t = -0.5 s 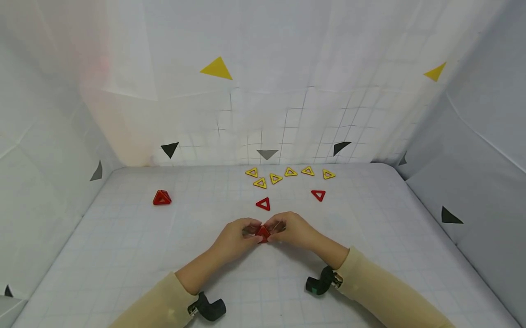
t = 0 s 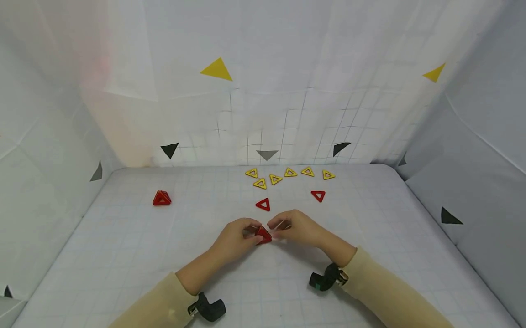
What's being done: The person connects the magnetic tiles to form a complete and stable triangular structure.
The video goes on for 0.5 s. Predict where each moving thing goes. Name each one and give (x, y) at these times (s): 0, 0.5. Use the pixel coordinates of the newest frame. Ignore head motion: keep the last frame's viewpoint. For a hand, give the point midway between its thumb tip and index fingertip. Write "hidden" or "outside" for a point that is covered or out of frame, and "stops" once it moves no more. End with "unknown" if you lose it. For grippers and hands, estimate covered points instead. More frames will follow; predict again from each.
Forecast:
red magnetic tile pyramid: (263, 235) (252, 227)
left hand: (267, 232) (256, 224)
right hand: (276, 233) (301, 203)

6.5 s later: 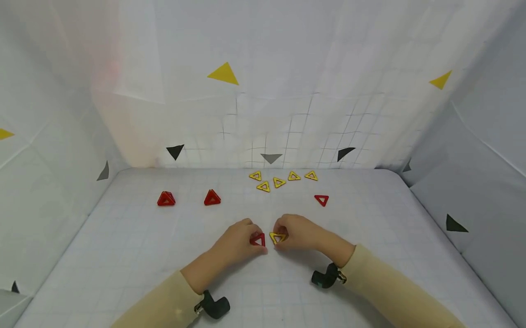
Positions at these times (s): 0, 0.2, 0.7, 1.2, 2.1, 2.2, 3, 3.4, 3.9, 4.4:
left hand: (270, 244) (268, 244) (266, 244) (269, 243) (273, 243) (273, 243) (269, 201) (268, 188) stops

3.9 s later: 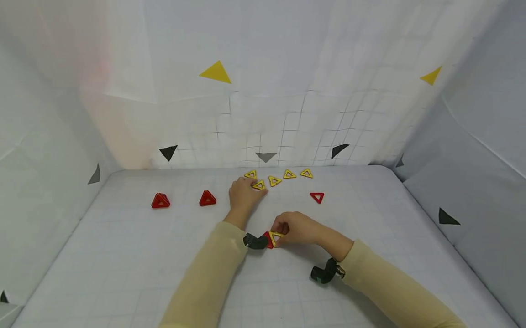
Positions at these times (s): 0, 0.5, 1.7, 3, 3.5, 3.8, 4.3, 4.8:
yellow triangle magnetic tile: (260, 186) (259, 187) (260, 192) (250, 230) (252, 233) stops
left hand: (267, 186) (266, 188) (269, 191) (261, 233) (263, 237) stops

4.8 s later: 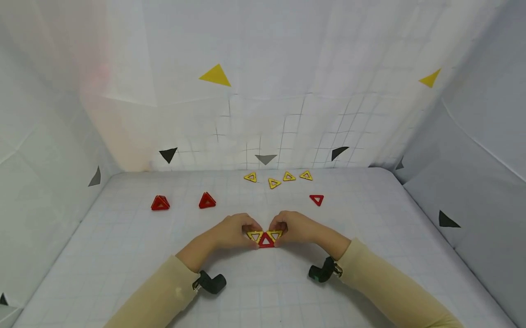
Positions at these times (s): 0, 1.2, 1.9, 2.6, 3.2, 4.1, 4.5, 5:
yellow triangle magnetic tile: (251, 177) (251, 177) (251, 180) (253, 202) (256, 234) (262, 254) stops
left hand: (265, 238) (257, 178) (259, 180) (260, 204) (263, 238) (269, 258) stops

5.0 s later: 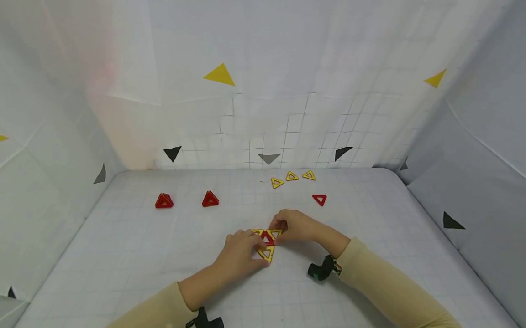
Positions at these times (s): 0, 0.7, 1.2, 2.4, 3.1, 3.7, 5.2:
left hand: (273, 258) (265, 248) (261, 237) (263, 236) stops

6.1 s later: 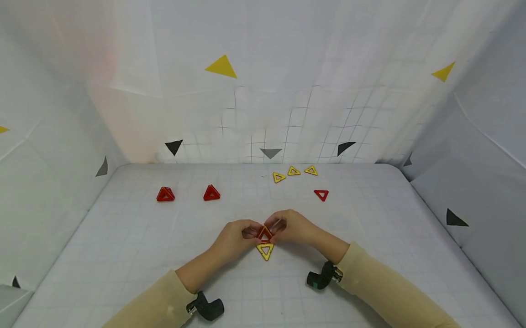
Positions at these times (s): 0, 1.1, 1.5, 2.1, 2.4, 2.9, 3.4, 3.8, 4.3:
yellow triangle magnetic tile: (265, 251) (265, 247) (265, 248) (264, 246) (263, 234) stops

